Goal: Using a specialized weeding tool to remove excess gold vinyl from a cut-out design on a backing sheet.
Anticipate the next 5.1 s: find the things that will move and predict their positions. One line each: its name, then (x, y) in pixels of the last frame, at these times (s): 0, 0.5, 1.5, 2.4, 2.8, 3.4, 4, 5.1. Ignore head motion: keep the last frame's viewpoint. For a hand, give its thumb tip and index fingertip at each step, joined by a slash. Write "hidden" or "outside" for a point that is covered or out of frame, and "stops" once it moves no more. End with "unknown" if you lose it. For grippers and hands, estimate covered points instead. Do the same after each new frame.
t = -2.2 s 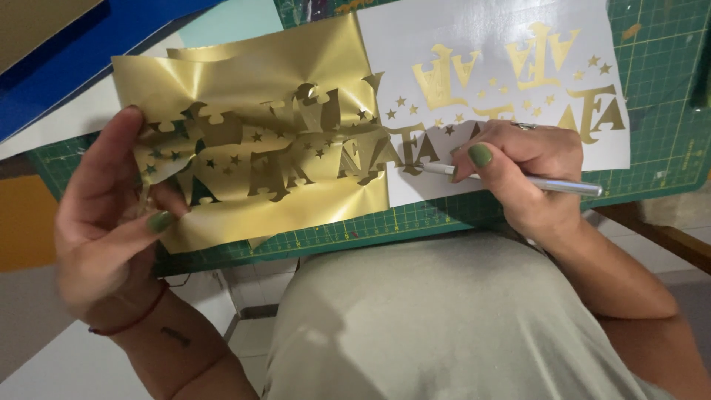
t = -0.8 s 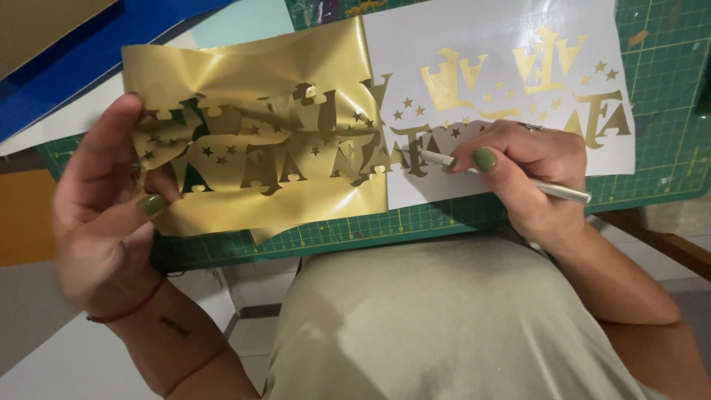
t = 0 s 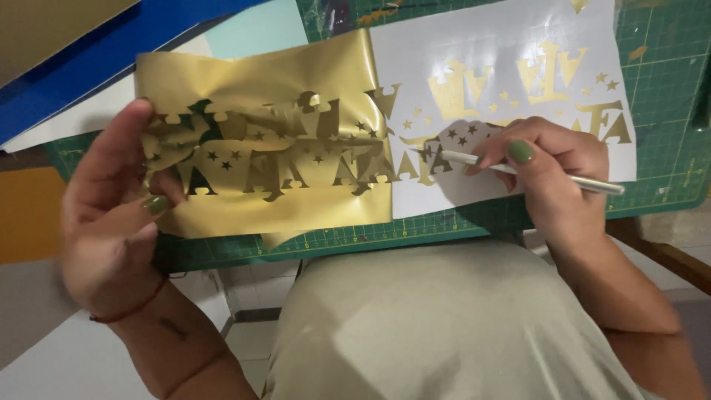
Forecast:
silver craft knife: (524, 171) (494, 147) (482, 142) (489, 161) (480, 166) (487, 163) (487, 162) (478, 165)
gold vinyl sheet with cut-outs: (267, 141) (280, 133) (274, 146) (274, 143) (277, 143) (273, 144) (267, 143) (266, 143)
left hand: (155, 224)/(133, 112) (186, 192)/(174, 106) (174, 205)/(152, 121) (181, 205)/(157, 121) (187, 213)/(168, 121) (183, 212)/(158, 122) (167, 204)/(146, 118) (168, 203)/(140, 116)
right hand: (514, 139)/(488, 161) (482, 121)/(463, 130) (483, 113)/(471, 133) (481, 123)/(471, 154) (463, 136)/(458, 162) (471, 128)/(461, 158) (471, 125)/(461, 157) (459, 132)/(451, 166)

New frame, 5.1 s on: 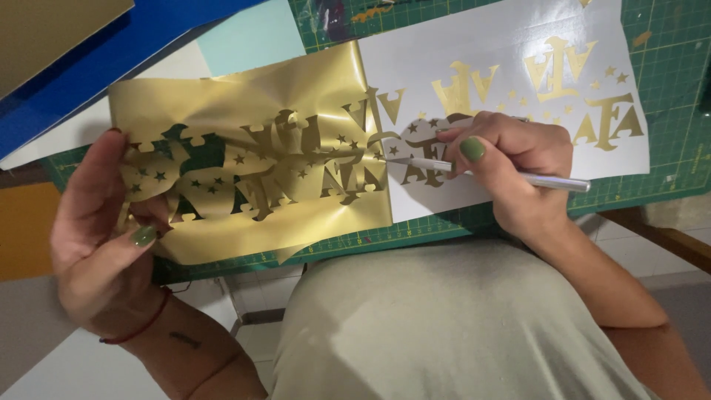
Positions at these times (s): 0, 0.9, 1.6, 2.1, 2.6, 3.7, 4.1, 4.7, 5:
silver craft knife: (490, 172) (489, 172) (489, 173) (490, 171) (479, 171) stops
gold vinyl sheet with cut-outs: (253, 158) (250, 157) (245, 156) (244, 155) (243, 155) (238, 157) (234, 158) stops
left hand: (150, 235)/(108, 142) (145, 230)/(101, 138) (130, 243)/(88, 136) (134, 226)/(93, 132) (132, 230)/(94, 134) (127, 238)/(80, 139) (120, 243)/(74, 137) stops
right hand: (469, 138)/(458, 173) (468, 137)/(457, 172) (466, 139)/(458, 172) (469, 136)/(462, 171) (458, 145)/(446, 163) stops

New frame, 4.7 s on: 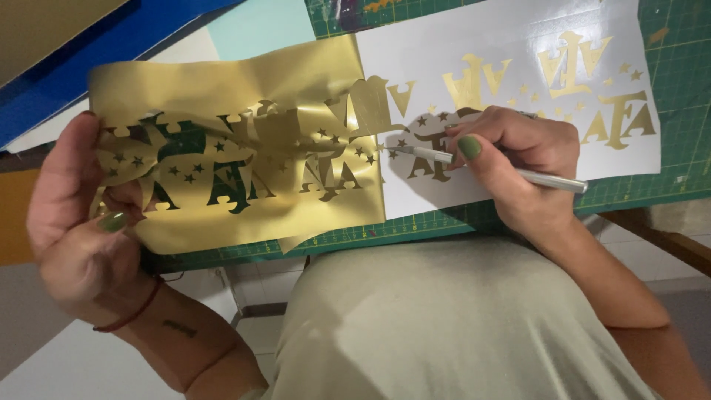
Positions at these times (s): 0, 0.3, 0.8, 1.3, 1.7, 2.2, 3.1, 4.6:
silver craft knife: (489, 168) (487, 167) (482, 166) (482, 165) (481, 166) (481, 164) (484, 162) (480, 95)
left hand: (124, 230)/(85, 124) (125, 232)/(86, 125) (118, 233)/(81, 123) (113, 222)/(80, 123) (109, 218)/(82, 121) (105, 221)/(81, 122) (122, 230)/(87, 122) (125, 212)/(108, 124)
right hand: (466, 137)/(455, 159) (467, 142)/(457, 159) (458, 141)/(453, 155) (458, 141)/(453, 156) (458, 142)/(453, 156) (457, 141)/(452, 156) (468, 135)/(457, 149) (472, 50)/(472, 93)

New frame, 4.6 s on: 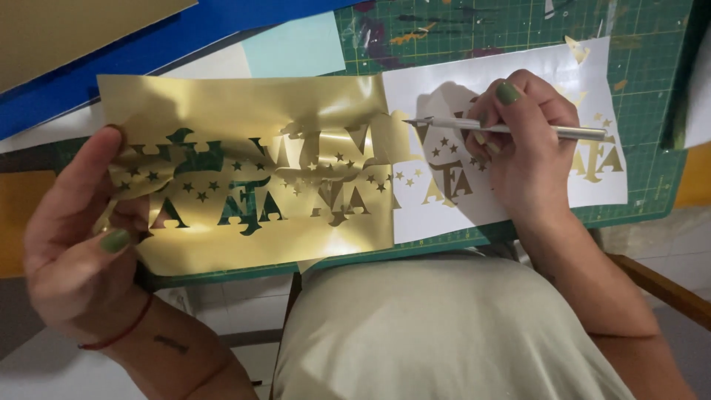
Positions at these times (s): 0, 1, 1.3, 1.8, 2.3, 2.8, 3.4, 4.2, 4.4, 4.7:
silver craft knife: (505, 128) (483, 131) (497, 131) (505, 135) (499, 133) (504, 144) (492, 143) (485, 147) stops
left hand: (121, 238)/(106, 138) (118, 237)/(104, 137) (115, 239)/(97, 145) (117, 244)/(88, 146) (118, 245)/(80, 145) (113, 244)/(78, 148) (118, 244)/(77, 146) (110, 242)/(76, 147) (111, 243)/(76, 146) (111, 245)/(82, 145)
right hand: (503, 88)/(496, 125) (479, 97)/(465, 125) (499, 93)/(492, 128) (494, 100)/(487, 133) (501, 102)/(479, 129) (483, 105)/(475, 142) (475, 105)/(469, 139) (464, 113)/(457, 142) (461, 117)/(455, 141) (466, 115)/(459, 141)

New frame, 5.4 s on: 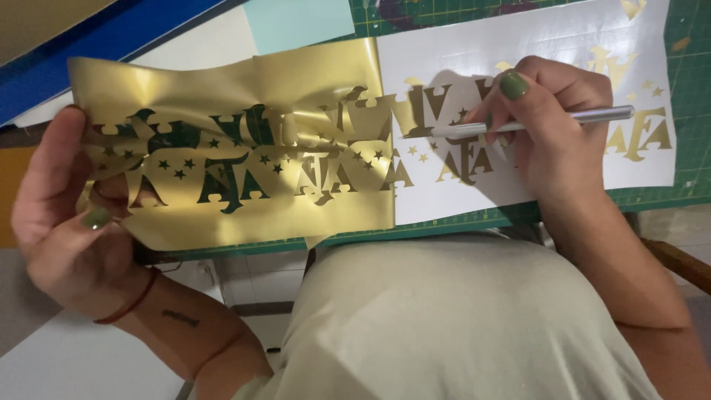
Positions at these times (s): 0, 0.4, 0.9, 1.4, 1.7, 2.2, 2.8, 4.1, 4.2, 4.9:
silver craft knife: (520, 123) (521, 115) (542, 134) (502, 168) (494, 169) (495, 167) (492, 169) (499, 166) (492, 163) (483, 162)
gold vinyl sheet with cut-outs: (235, 143) (235, 143) (232, 142) (226, 141) (223, 140) (221, 139) (218, 140) (220, 144) (222, 146) (235, 147)
left hand: (103, 222)/(66, 117) (104, 217)/(61, 116) (107, 219)/(72, 117) (94, 216)/(63, 111) (88, 204)/(57, 110) (74, 202)/(53, 108) (70, 201)/(45, 105) (80, 210)/(50, 109) (73, 205)/(53, 108) (113, 213)/(78, 117)
right hand: (506, 77)/(494, 122) (510, 71)/(499, 112) (542, 85)/(524, 127) (487, 126)/(479, 170) (479, 130)/(473, 174) (481, 127)/(472, 168) (477, 132)/(470, 175) (490, 133)/(482, 171) (491, 135)/(484, 166) (477, 143)/(468, 166)

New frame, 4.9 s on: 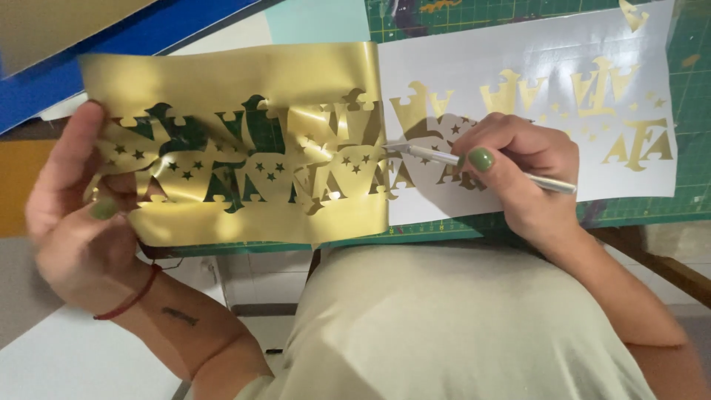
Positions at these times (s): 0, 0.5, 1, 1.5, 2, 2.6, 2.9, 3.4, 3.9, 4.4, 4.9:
silver craft knife: (481, 167) (488, 166) (488, 165) (488, 166) (487, 165) (495, 162) (489, 158) (479, 161) (478, 161) stops
gold vinyl sheet with cut-outs: (240, 146) (249, 146) (238, 147) (234, 147) (231, 149) (235, 149) (232, 149) (230, 149) (235, 150) (232, 150) (223, 150)
left hand: (120, 205)/(91, 113) (129, 210)/(97, 119) (107, 216)/(74, 116) (102, 215)/(72, 115) (85, 206)/(64, 118) (107, 215)/(72, 116) (94, 209)/(61, 116) (99, 214)/(63, 118) (102, 206)/(70, 115) (104, 215)/(66, 117) (72, 198)/(52, 110)
right hand: (476, 148)/(467, 170) (479, 142)/(475, 172) (481, 140)/(477, 171) (480, 140)/(475, 168) (479, 141)/(476, 171) (499, 141)/(487, 162) (507, 139)/(483, 155) (483, 146)/(466, 161) (478, 142)/(468, 165) (474, 147)/(458, 164) (475, 145)/(460, 163)

